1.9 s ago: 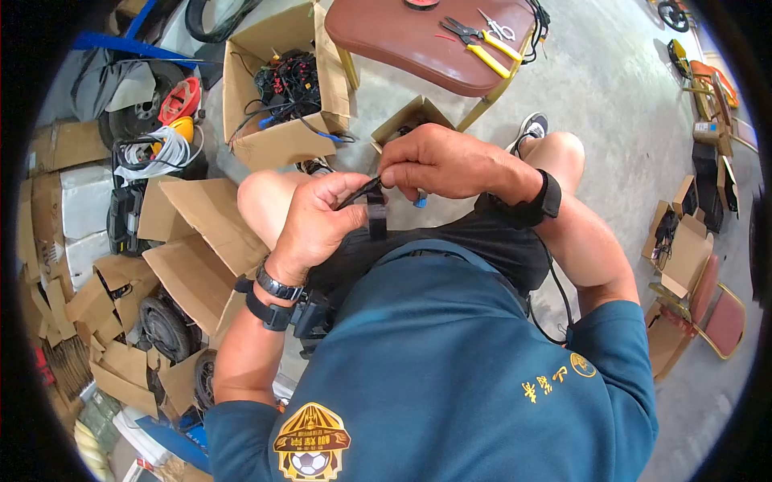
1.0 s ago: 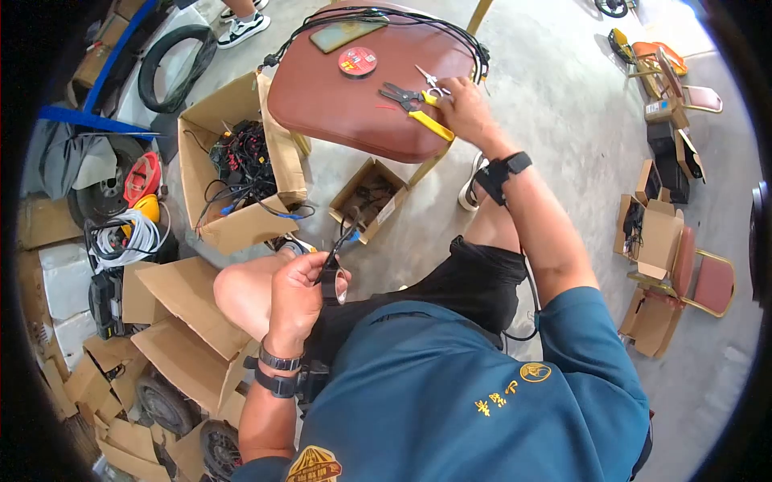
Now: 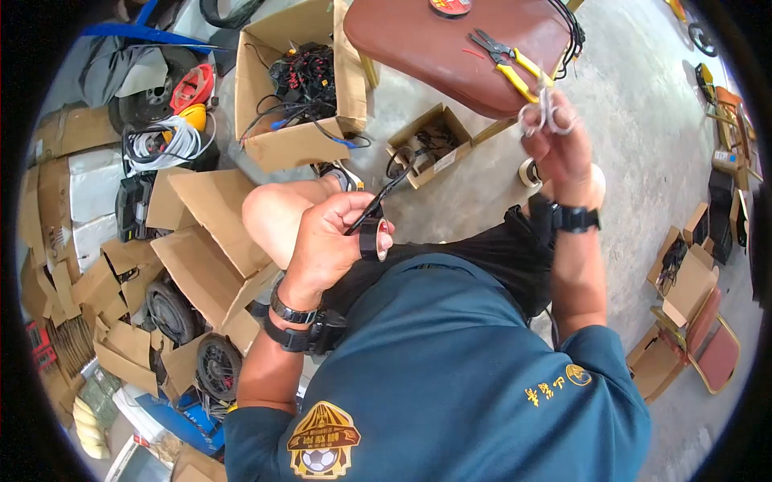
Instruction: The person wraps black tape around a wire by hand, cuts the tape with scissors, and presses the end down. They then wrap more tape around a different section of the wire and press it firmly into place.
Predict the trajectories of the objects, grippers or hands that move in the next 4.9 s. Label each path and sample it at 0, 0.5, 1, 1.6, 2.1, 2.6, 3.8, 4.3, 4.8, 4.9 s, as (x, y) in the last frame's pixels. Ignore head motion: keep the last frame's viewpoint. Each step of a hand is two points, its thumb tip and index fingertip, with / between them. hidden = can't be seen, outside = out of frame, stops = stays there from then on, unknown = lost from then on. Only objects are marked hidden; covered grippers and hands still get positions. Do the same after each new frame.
black electrical tape roll: (373, 239) (369, 270) (365, 267) (377, 284) (391, 291) (391, 293) (398, 293) (339, 301) (275, 282) (267, 270)
small silver scissors: (545, 110) (429, 278) (426, 287) (432, 275) (426, 274) (430, 275) (513, 37) stops
black cable with connectors: (374, 204) (376, 242) (374, 239) (387, 246) (400, 251) (401, 249) (398, 227) (394, 245) (380, 216) (383, 203)
left hand: (387, 237)/(380, 199) (377, 259)/(370, 220) (370, 253)/(367, 211) (384, 282)/(386, 221) (392, 288)/(401, 230) (388, 286)/(400, 231) (408, 299)/(396, 203) (350, 332)/(367, 198) (241, 291)/(354, 186) (204, 251)/(347, 176)
right hand: (563, 110)/(530, 88) (447, 281)/(416, 264) (436, 312)/(410, 291) (450, 298)/(417, 274) (449, 296)/(416, 280) (446, 296)/(417, 279) (419, 232)/(414, 216) (407, 249)/(411, 232) (407, 202)/(425, 195) (404, 192)/(421, 187)

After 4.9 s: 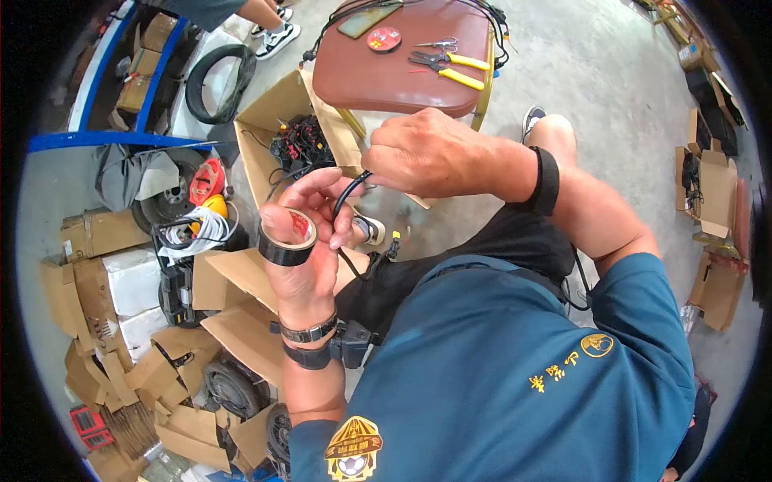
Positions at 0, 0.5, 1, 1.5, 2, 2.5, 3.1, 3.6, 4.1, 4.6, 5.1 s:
black electrical tape roll: (287, 237) (289, 230) (305, 221) (277, 213) (282, 205) (185, 203) (259, 167) (366, 79) stops
black cable with connectors: (359, 180) (370, 183) (379, 191) (368, 158) (368, 157) (331, 140) (381, 221) (451, 203) (422, 187) (229, 213) (344, 289)
left hand: (241, 217)/(331, 169) (249, 206)/(333, 169) (279, 197)/(341, 165) (241, 184)/(326, 161) (249, 175)/(330, 160) (175, 161)/(230, 167) (265, 149)/(268, 166) (369, 78)/(360, 76) (386, 187)/(387, 172) (175, 203)/(177, 203) (274, 255)/(283, 263)
right hand: (380, 176)/(388, 166) (373, 165)/(389, 191) (394, 198)/(380, 186) (394, 160)/(400, 159) (390, 162)/(401, 169) (433, 114)/(442, 117) (465, 223)/(457, 221) (481, 224)/(471, 227) (451, 174)/(445, 185) (280, 248)/(290, 236) (411, 334)/(396, 309)

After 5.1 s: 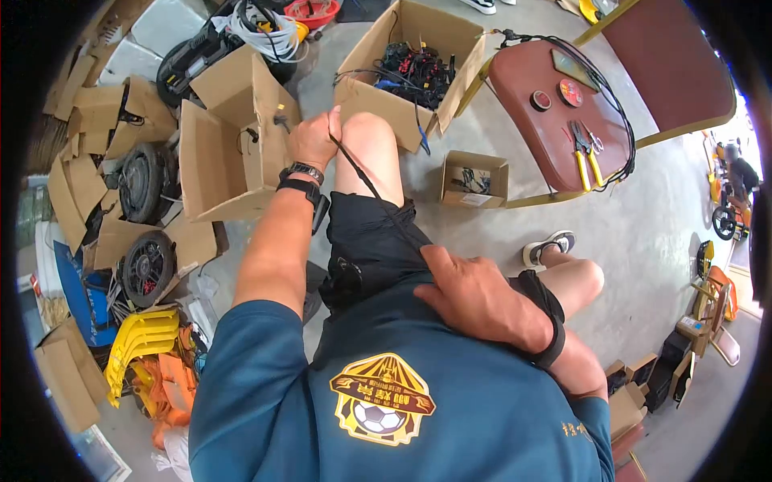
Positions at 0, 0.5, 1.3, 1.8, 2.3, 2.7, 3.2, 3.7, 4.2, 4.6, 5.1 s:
black cable with connectors: (380, 199) (379, 200) (566, 64) (659, 86) (624, 107) (597, 126) (579, 154) (565, 158) (537, 160) (473, 215) (469, 259)
left hand: (336, 110)/(329, 125) (334, 109)/(332, 122) outside outside outside outside outside outside outside/(277, 4) (326, 129)/(320, 122) (376, 171)/(390, 157)
right hand: (421, 293)/(432, 260) (434, 283)/(434, 249) (677, 196)/(677, 191) (718, 231)/(714, 234) (706, 238)/(703, 239) (699, 237)/(698, 244) (675, 271)/(674, 279) (666, 268)/(666, 276) (635, 285)/(634, 294) (596, 295)/(599, 292) (543, 276)/(551, 253)

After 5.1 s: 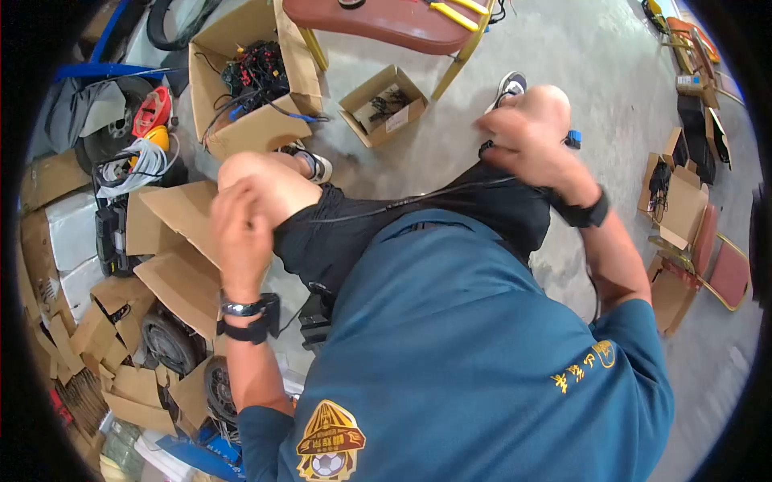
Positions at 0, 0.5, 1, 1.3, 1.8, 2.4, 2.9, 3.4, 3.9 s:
black cable with connectors: (404, 201) (394, 190) (388, 176) (389, 177) (396, 173) (388, 162) (393, 168) stops
left hand: (257, 212)/(254, 193) (381, 203)/(380, 188) (375, 187)/(373, 178) (375, 181)/(376, 178) (382, 180)/(383, 185) (375, 175)/(372, 159) (384, 175)/(381, 166) (381, 172)/(378, 169) (387, 181)/(386, 163)
right hand: (493, 155)/(482, 125) (411, 199)/(402, 187) (405, 183)/(395, 173) (408, 184)/(398, 171) (413, 183)/(404, 169) (405, 167)/(401, 158) (408, 174)/(403, 165) (420, 174)/(416, 162) (417, 179)/(409, 164)

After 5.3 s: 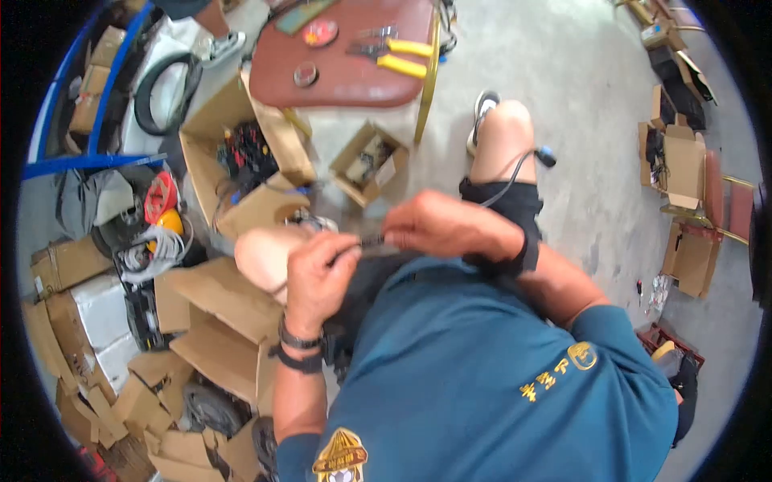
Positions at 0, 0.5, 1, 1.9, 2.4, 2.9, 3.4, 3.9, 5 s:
black electrical tape roll: (305, 75) (305, 75) (305, 75) (305, 75) (305, 75) (305, 75) (303, 77) (362, 148) (333, 248)
black cable with connectors: (372, 242) (378, 251) (364, 243) (321, 254) (325, 250) (345, 236) (367, 233) (350, 282) (350, 282)
left hand: (355, 253)/(353, 243) (368, 264)/(368, 254) (365, 260)/(361, 254) (322, 257)/(323, 248) (325, 251)/(327, 246) (359, 239)/(356, 229) (381, 247)/(375, 243) (377, 247)/(371, 224) (312, 241)/(311, 225)
right hand: (392, 241)/(393, 235) (397, 253)/(394, 244) (385, 255)/(386, 245) (364, 246)/(356, 230) (362, 236)/(369, 229) (383, 248)/(365, 227) (307, 85)/(300, 78) (372, 142)/(369, 149) (343, 266)/(340, 255)

